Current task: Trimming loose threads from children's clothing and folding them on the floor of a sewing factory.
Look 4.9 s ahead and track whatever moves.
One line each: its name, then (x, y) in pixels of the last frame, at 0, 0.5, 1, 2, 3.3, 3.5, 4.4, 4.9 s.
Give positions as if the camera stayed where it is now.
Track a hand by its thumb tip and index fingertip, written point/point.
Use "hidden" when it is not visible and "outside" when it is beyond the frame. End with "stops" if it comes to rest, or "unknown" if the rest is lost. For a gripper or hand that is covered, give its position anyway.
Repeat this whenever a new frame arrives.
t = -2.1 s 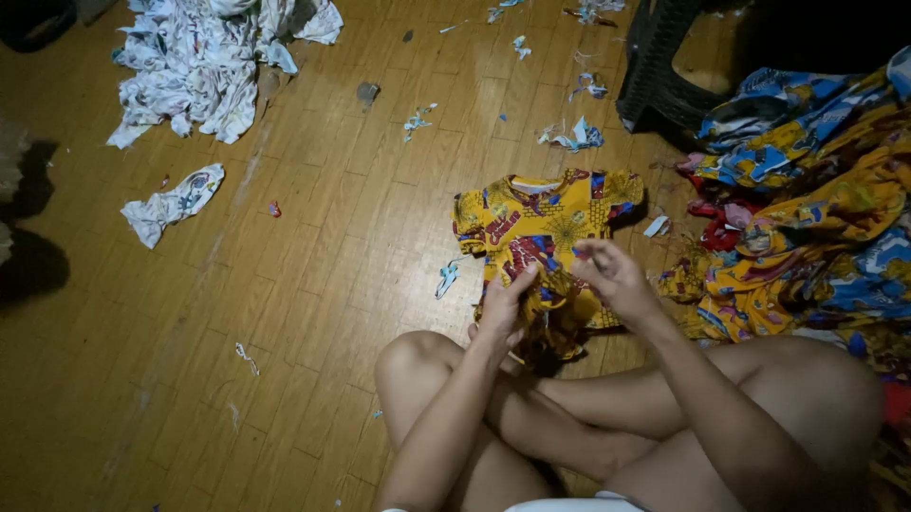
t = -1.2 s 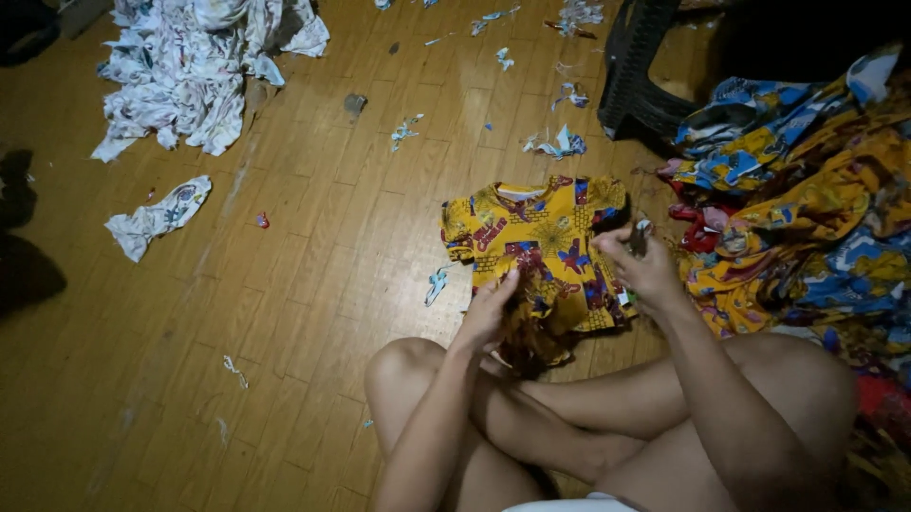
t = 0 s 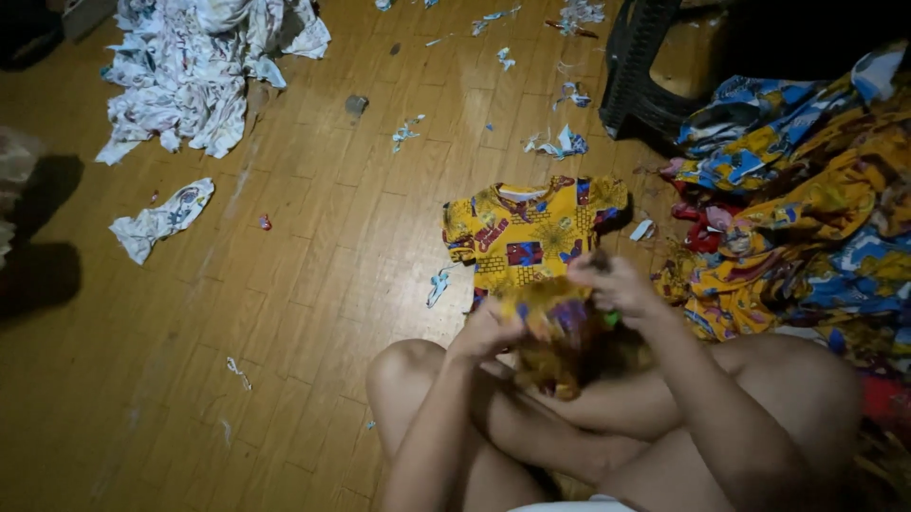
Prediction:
green-handled thread snips: (604, 277) (587, 268) (630, 262) (565, 283) stops
yellow Spider-Man shirt: (552, 330) (532, 311) (557, 312) (526, 305) stops
left hand: (544, 327)/(524, 337) (522, 272)/(511, 271) (537, 280)/(533, 288) (548, 274)/(504, 254) (545, 273)/(503, 260) (547, 275)/(504, 265) (548, 273)/(499, 262) (550, 280)/(510, 276)
right hand: (572, 271)/(575, 264) (567, 276)/(583, 247) (604, 235)/(604, 249) (550, 296)/(554, 275) (555, 296)/(559, 277) stops

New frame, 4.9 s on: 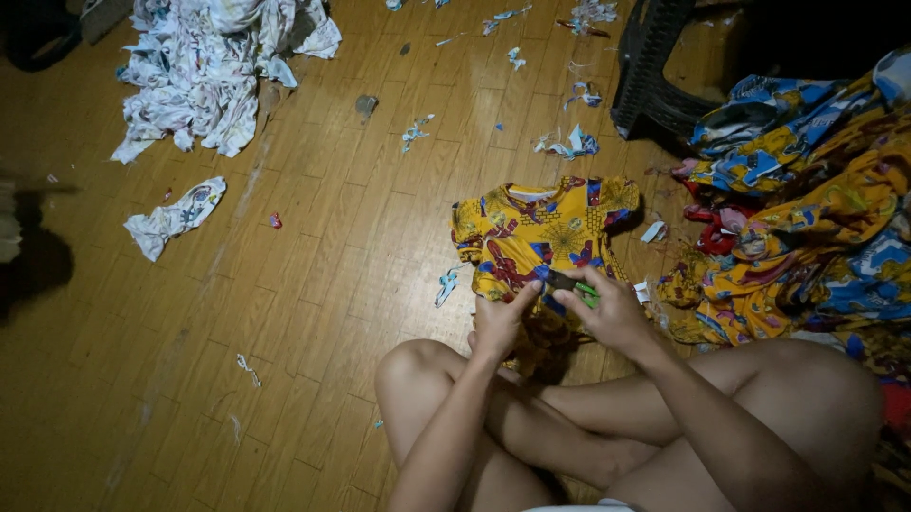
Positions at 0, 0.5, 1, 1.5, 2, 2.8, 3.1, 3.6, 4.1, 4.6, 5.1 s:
green-handled thread snips: (572, 286) (576, 288) (578, 290) (549, 303) (524, 315) (610, 217) (688, 170) (708, 198) (728, 226) (748, 253) (711, 337)
yellow Spider-Man shirt: (531, 306) (536, 307) (536, 310) (534, 334) (413, 439) (454, 365) (519, 239) (538, 289) (532, 285) stops
yellow Spider-Man shirt: (683, 286) (683, 286) (683, 286) (683, 286) (683, 286) (683, 286) (683, 286) (682, 304) (681, 322) (653, 280) (671, 411)
left hand: (553, 283)/(513, 279) (540, 288)/(531, 281) (556, 288)/(522, 275) (540, 335)/(517, 332) (401, 388)/(395, 370) (372, 284)/(366, 271) (404, 222)/(392, 183) (502, 342)/(493, 306) (553, 342)/(549, 313) (561, 318)/(567, 308) (608, 351)/(605, 340)
right hand: (560, 296)/(563, 278) (560, 296)/(562, 278) (563, 295)/(564, 283) (612, 258)/(607, 267) (503, 334)/(503, 330) (605, 236)/(597, 211) (693, 180)/(686, 140) (638, 341)/(653, 329) (676, 306)/(680, 300) (714, 278)/(704, 262) (683, 370)/(660, 335)

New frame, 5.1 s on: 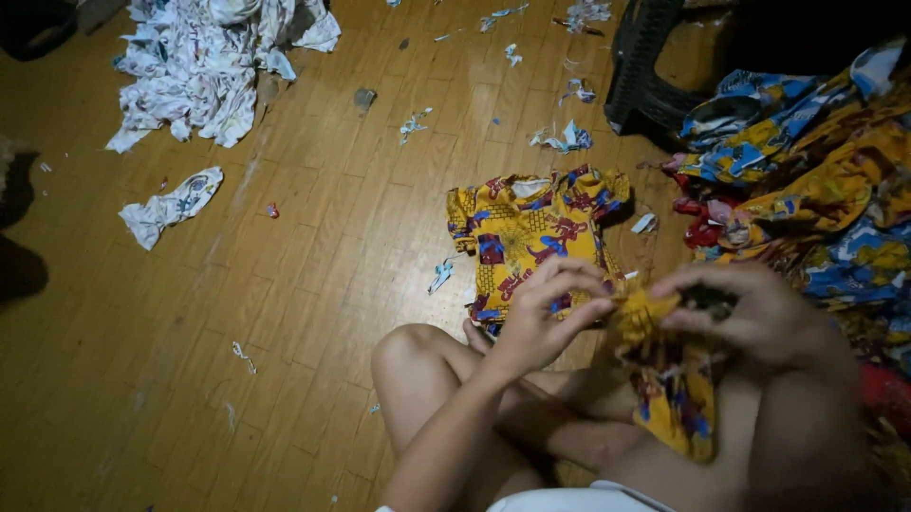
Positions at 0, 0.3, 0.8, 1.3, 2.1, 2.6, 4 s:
green-handled thread snips: (705, 299) (702, 319) (597, 348) (578, 319) (602, 264) (603, 281) (577, 291)
yellow Spider-Man shirt: (666, 363) (594, 343) (490, 409) (518, 388) (548, 331) (570, 323) (551, 320)
left hand: (607, 308)/(605, 298) (536, 317)/(535, 314) (448, 427)/(452, 415) (506, 344)/(508, 339) (551, 358)/(546, 351) (554, 313)/(558, 301) (545, 295)/(533, 263)
right hand: (677, 331)/(656, 300) (687, 352)/(670, 339) (578, 370)/(567, 362) (559, 352)/(551, 337) (572, 295)/(577, 290) (573, 310)/(585, 316) (562, 300)/(563, 289)

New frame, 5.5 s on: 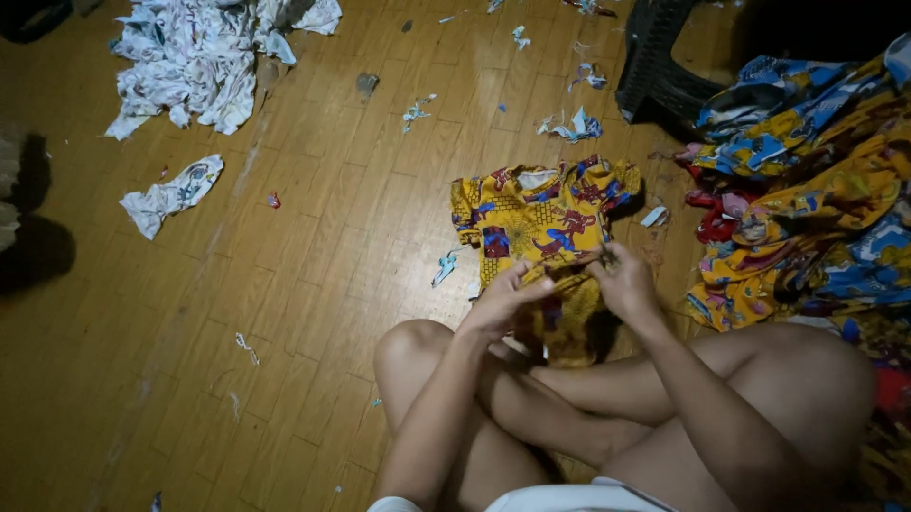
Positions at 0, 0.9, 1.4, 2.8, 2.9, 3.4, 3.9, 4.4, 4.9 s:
green-handled thread snips: (606, 253) (604, 257) (592, 269) (710, 224) (711, 232) (639, 262) (597, 281) (619, 278) (599, 261)
yellow Spider-Man shirt: (567, 306) (539, 292) (540, 290) (594, 291) (595, 302) (575, 308) (556, 299) (567, 301) (533, 290)
left hand: (551, 287)/(546, 272) (527, 242)/(518, 251) (533, 247)/(513, 268) (519, 315)/(502, 336) (507, 305)/(497, 324) (545, 306)/(537, 306) (526, 271)/(519, 255) (550, 279)/(555, 281) (532, 263)/(518, 249)
right hand: (586, 264)/(593, 251) (593, 255)/(597, 229) (570, 271)/(580, 258) (694, 227)/(704, 224) (691, 230)/(702, 221) (612, 274)/(615, 264) (565, 294)/(570, 275) (596, 239)/(600, 251) (570, 267)/(588, 242)

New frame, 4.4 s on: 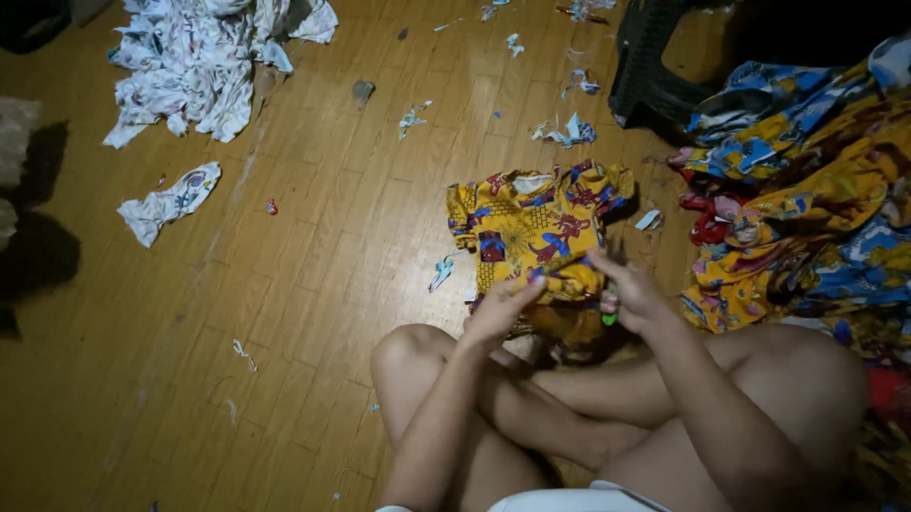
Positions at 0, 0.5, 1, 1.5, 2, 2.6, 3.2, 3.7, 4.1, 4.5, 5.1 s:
green-handled thread snips: (613, 282) (594, 265) (582, 278) (572, 288) (569, 291) (571, 290) (589, 288) (589, 249) (517, 341) (550, 303) (719, 112)
yellow Spider-Man shirt: (562, 306) (528, 295) (527, 291) (527, 296) (530, 298) (530, 300) (532, 294) (455, 365) (435, 388) (444, 365) (546, 158)
left hand: (545, 284)/(550, 286) (527, 269)/(512, 255) (537, 272)/(506, 247) (535, 271)/(508, 248) (532, 273)/(514, 255) (533, 274)/(521, 258) (544, 281)/(531, 260) (380, 326)/(358, 274) (426, 435)/(382, 420) (335, 432)/(340, 421) (375, 180)/(365, 161)
right hand: (590, 244)/(595, 255) (564, 272)/(583, 246) (565, 285)/(568, 267) (558, 295)/(556, 276) (551, 302)/(551, 286) (553, 298)/(554, 283) (560, 303)/(566, 253) (561, 254)/(561, 244) (505, 356)/(510, 355) (545, 314)/(537, 302) (721, 128)/(717, 84)

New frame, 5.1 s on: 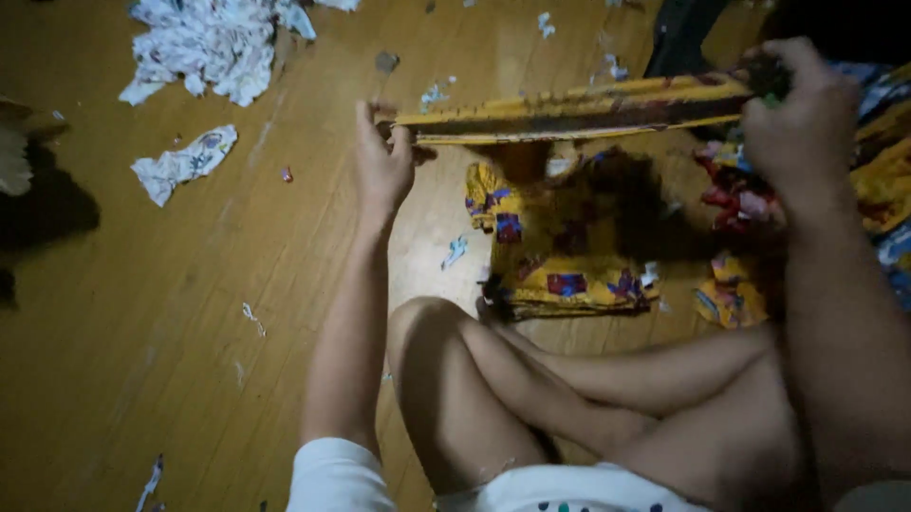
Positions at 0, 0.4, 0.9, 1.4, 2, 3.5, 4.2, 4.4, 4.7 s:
green-handled thread snips: (766, 80) (659, 279) (671, 198) (716, 183) (819, 151) (832, 144) (708, 229) (638, 255) (683, 242)
yellow Spider-Man shirt: (576, 121) (572, 221) (566, 226) (568, 212) (586, 195) stops
yellow Spider-Man shirt: hidden hidden hidden hidden hidden hidden (627, 307) (579, 325) (588, 289)
yellow garment with pink cartoon print: (733, 292) (733, 292) (733, 292) (733, 292) (771, 219) (877, 238) stops
left hand: (400, 132)/(391, 110) (486, 298)/(496, 285) (495, 232)/(489, 226) (507, 268)/(493, 256) (560, 253)/(568, 245) (561, 265)/(565, 259) (617, 303)/(606, 295) (592, 256)/(579, 280) (533, 266)/(531, 285)
right hand: (766, 98)/(769, 49) (645, 314)/(647, 284) (662, 179)/(661, 180) (695, 231)/(704, 235) (776, 173)/(770, 172) (805, 148)/(829, 138) (667, 231)/(653, 211) (618, 279)/(605, 266) (652, 269)/(650, 248)

